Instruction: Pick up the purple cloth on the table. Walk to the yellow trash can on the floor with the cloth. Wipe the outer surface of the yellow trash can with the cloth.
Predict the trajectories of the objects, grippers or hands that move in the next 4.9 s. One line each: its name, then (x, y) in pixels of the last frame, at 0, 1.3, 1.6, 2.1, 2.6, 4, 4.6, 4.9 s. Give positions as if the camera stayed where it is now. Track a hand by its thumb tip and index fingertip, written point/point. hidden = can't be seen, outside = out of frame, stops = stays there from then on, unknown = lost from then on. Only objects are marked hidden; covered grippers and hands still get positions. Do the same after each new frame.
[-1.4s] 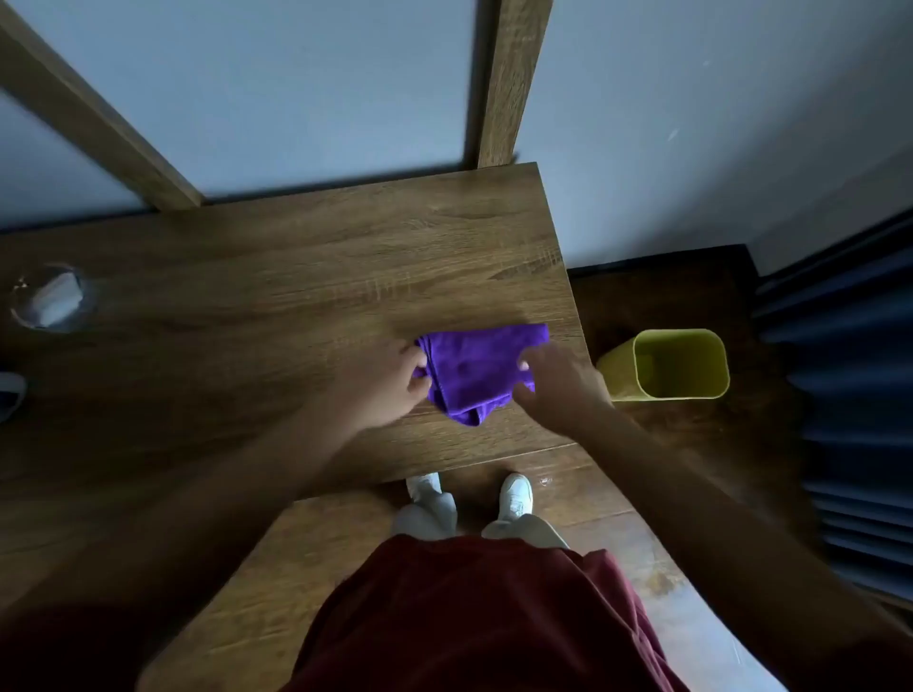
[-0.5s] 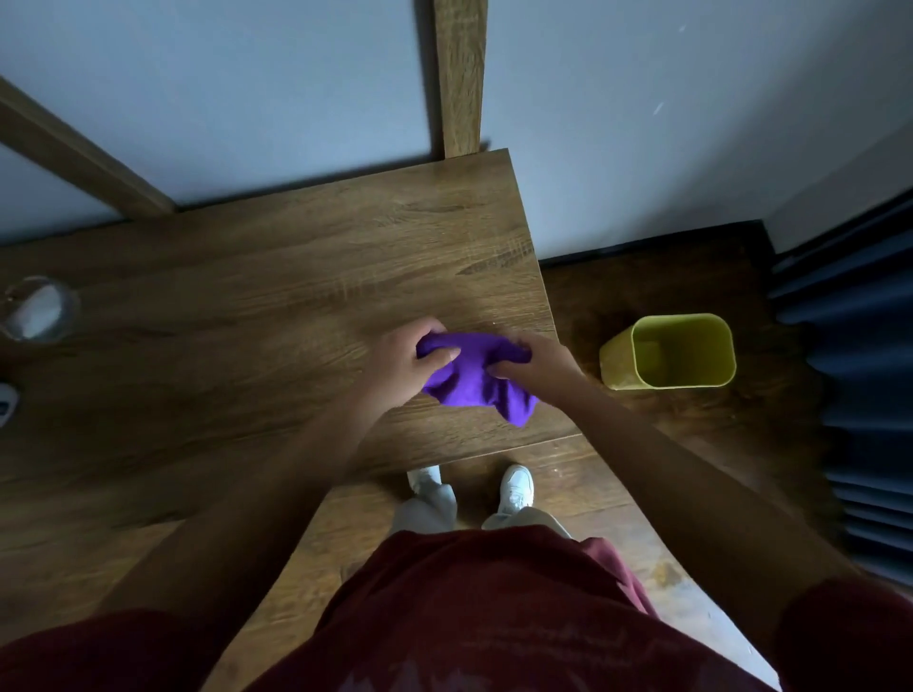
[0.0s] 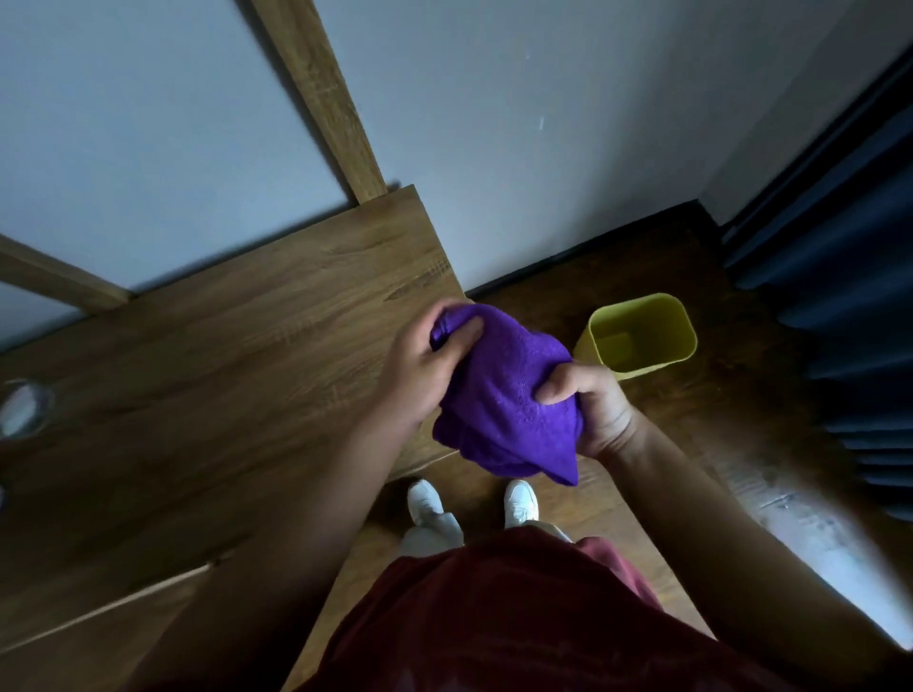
purple cloth: (506, 395) outside outside outside (862, 451) (702, 408) (705, 421) (709, 427)
left hand: (480, 319)/(483, 311) outside outside outside (877, 402)/(872, 402) (709, 375)/(711, 377) (654, 371)/(676, 358) (658, 358)/(675, 345)
right hand: (547, 414)/(486, 382) outside outside outside (903, 493)/(897, 462) (716, 419)/(732, 398) (717, 416)/(720, 402) (723, 421)/(725, 408)

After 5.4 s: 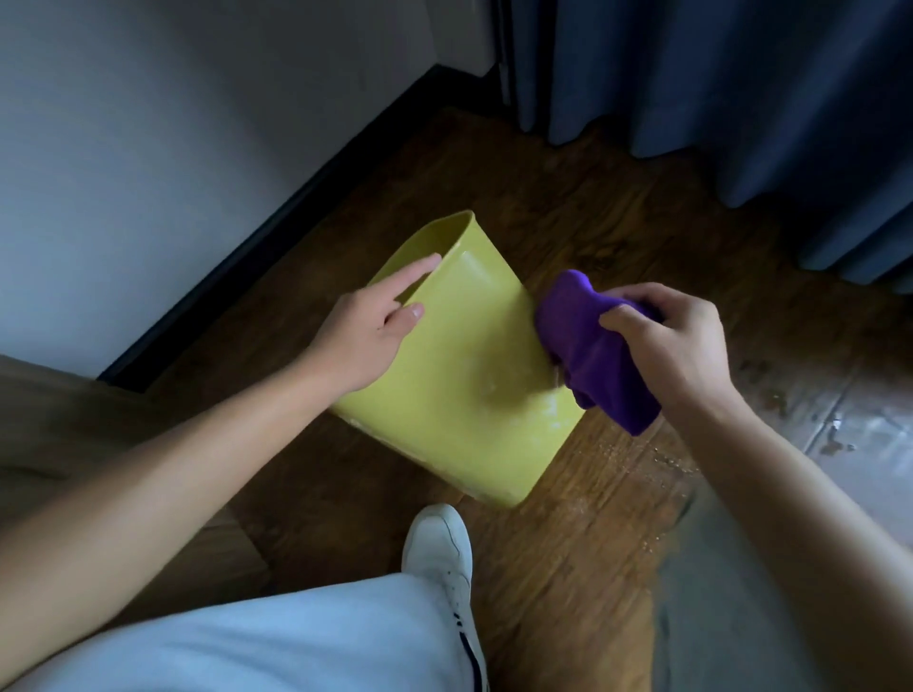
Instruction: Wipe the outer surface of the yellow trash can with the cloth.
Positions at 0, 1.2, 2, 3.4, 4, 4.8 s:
purple cloth: (592, 350) (512, 327) (575, 401) (583, 386) (494, 311) (578, 419)
yellow trash can: (459, 364) (450, 375) (451, 376) (474, 350) stops
left hand: (416, 303)/(436, 252) (427, 322)/(434, 270) (398, 313)/(406, 267) (432, 291)/(431, 248) (452, 284)/(463, 252) (419, 303)/(419, 252)
right hand: (611, 314)/(605, 293) (523, 301)/(528, 267) (592, 355)/(601, 353) (593, 370)/(611, 353) (491, 336)/(496, 288) (585, 411)/(608, 392)

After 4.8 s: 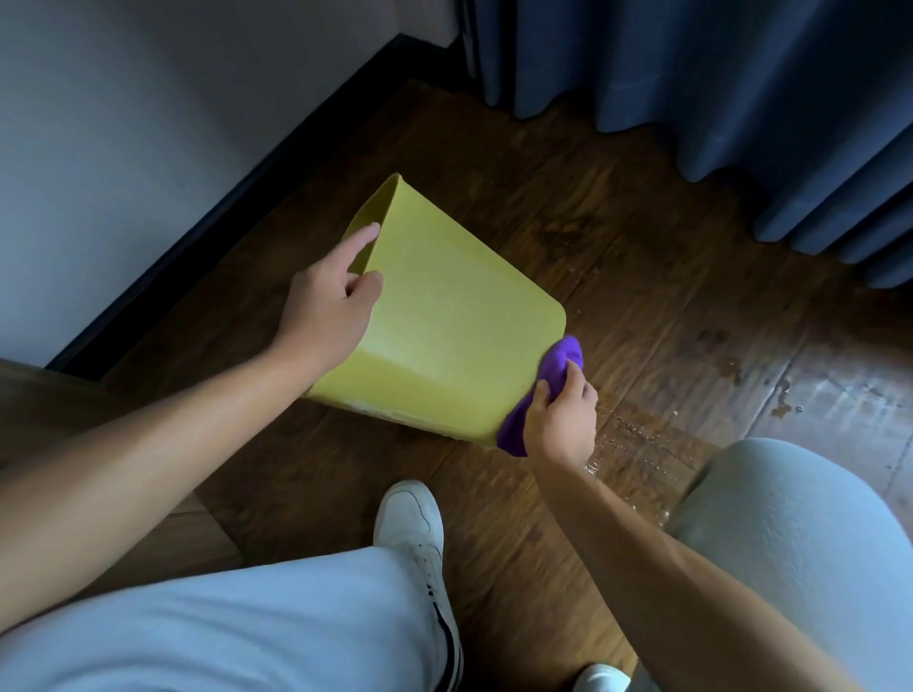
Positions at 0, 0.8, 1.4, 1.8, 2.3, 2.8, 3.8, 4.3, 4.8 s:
purple cloth: (542, 388) (558, 324) (574, 318) (569, 318) (595, 293) (589, 303) (447, 220) (506, 270) (561, 336)
yellow trash can: (437, 317) (445, 308) (466, 360) (472, 353) (487, 335) (482, 352) (453, 337) (424, 312) (438, 315)
left hand: (375, 271)/(374, 218) (392, 346)/(407, 251) (444, 294)/(468, 203) (421, 276)/(440, 197) (449, 262)/(468, 188) (420, 260)/(434, 197) (414, 223)/(418, 173) (361, 225)/(363, 180) (380, 214)/(389, 173)
right hand: (548, 380)/(571, 362) (556, 291)/(568, 252) (575, 281)/(590, 243) (569, 282)/(584, 244) (616, 251)/(629, 220) (610, 257)/(615, 229) (437, 201)/(433, 162) (481, 288)/(484, 250) (570, 304)/(571, 287)

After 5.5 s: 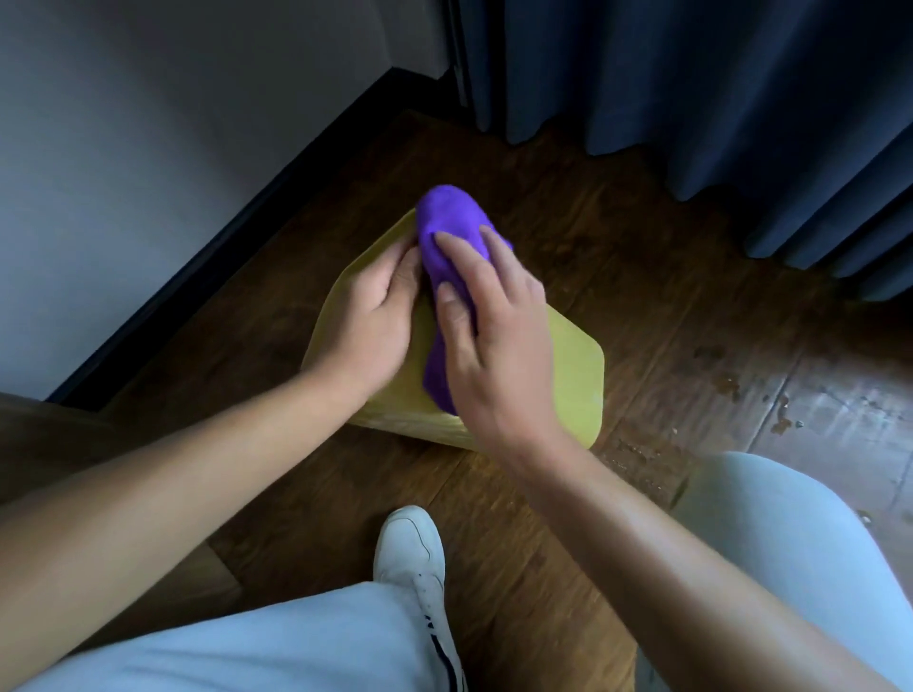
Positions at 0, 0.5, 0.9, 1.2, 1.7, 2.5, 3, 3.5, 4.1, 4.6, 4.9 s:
purple cloth: (451, 271) (528, 318) (560, 382) (580, 405) (475, 298) (607, 335) (608, 338) (609, 343) (619, 336) stops
yellow trash can: (445, 350) (418, 336) (428, 339) (444, 346) (434, 347) (444, 344) (452, 325) (464, 321) (463, 312) (458, 372) (470, 367)
left hand: (412, 249)/(435, 222) (349, 263)/(351, 217) (350, 258)/(353, 214) (374, 258)/(378, 211) (374, 267)/(377, 216) (386, 265)/(379, 207) (494, 361)/(480, 273) (482, 370)/(504, 299) (451, 349)/(483, 301) (436, 302)/(440, 231) (439, 341)/(460, 275)
right hand: (449, 289)/(449, 243) (498, 334)/(507, 304) (583, 349)/(594, 329) (616, 366)/(626, 345) (468, 334)/(460, 299) (610, 299)/(610, 261) (629, 289)/(639, 257) (625, 294)/(633, 265) (640, 287)/(647, 260) (651, 283)/(658, 257) (642, 287)/(649, 261)

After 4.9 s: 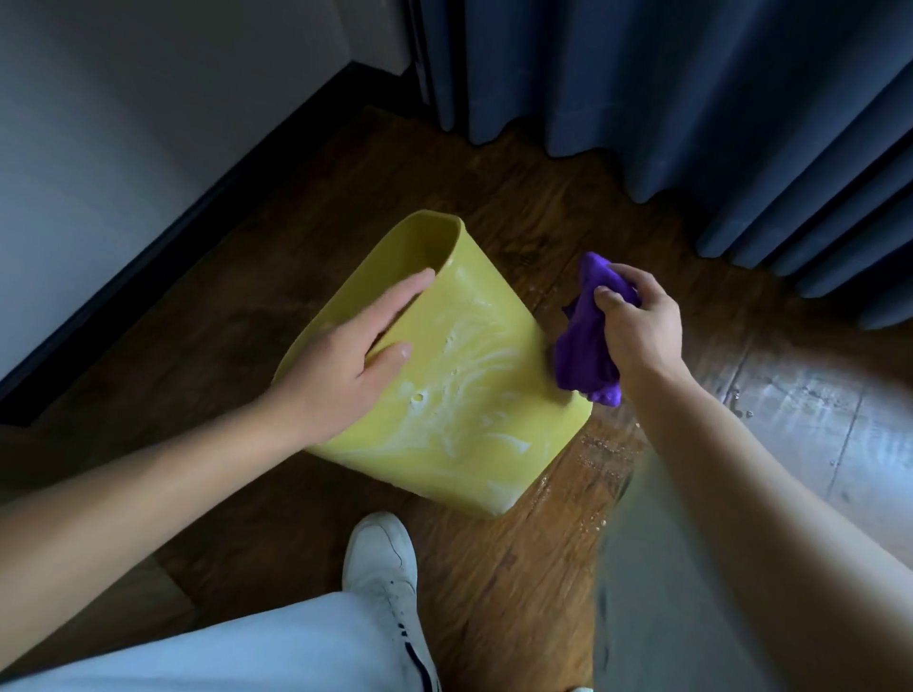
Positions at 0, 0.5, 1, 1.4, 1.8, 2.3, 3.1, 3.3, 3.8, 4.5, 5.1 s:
purple cloth: (589, 335) (591, 334) (542, 310) (453, 267) (474, 304) (533, 381) (429, 277) (432, 287) (521, 348) (524, 350) (554, 337)
yellow trash can: (439, 368) (449, 365) (434, 373) (441, 382) (433, 374) (410, 378) (413, 351) (405, 354) (403, 351) (413, 354) (418, 343)
left hand: (407, 342)/(427, 274) (382, 314)/(397, 258) (405, 332)/(423, 277) (397, 333)/(408, 283) (371, 327)/(377, 282) (337, 328)/(348, 285) (362, 303)/(363, 266) (334, 304)/(335, 269) (330, 308)/(329, 277) (388, 337)/(374, 259) (397, 376)/(380, 307)
right hand: (606, 285)/(612, 260) (607, 285)/(611, 259) (554, 264)/(558, 226) (431, 264)/(440, 220) (474, 290)/(483, 265) (553, 338)/(554, 344) (398, 314)/(405, 267) (403, 319)/(411, 275) (516, 340)/(534, 321) (530, 308)/(537, 279) (560, 290)/(561, 267)

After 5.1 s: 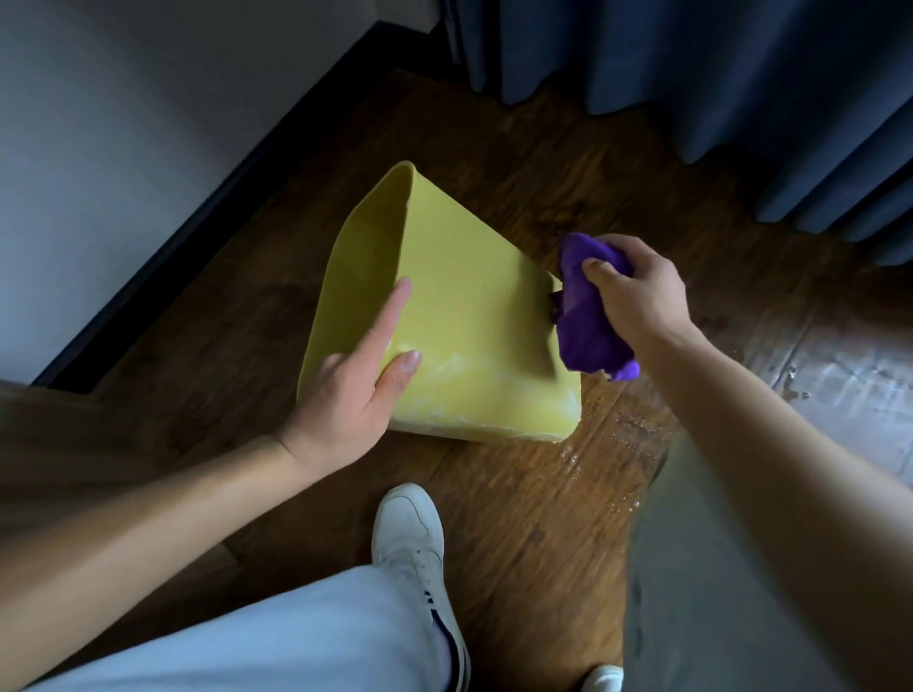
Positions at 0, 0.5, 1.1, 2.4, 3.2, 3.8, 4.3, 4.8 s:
purple cloth: (588, 310) (593, 311) (598, 309) (521, 318) (596, 365) (544, 312) (577, 346) (607, 345)
yellow trash can: (439, 314) (455, 347) (479, 327) (438, 318) (432, 326) (422, 312) (427, 313) (458, 296)
left hand: (417, 348)/(400, 276) (381, 293)/(380, 268) (418, 316)/(437, 249) (359, 252)/(356, 196) (348, 238)/(343, 195) (341, 208)/(343, 174) (324, 214)/(328, 181) (369, 246)/(364, 174)
right hand: (595, 258)/(597, 233) (602, 256)/(603, 233) (604, 251)/(603, 229) (515, 285)/(519, 270) (593, 324)/(596, 311) (537, 307)/(553, 273) (601, 286)/(602, 282) (640, 294)/(642, 285)

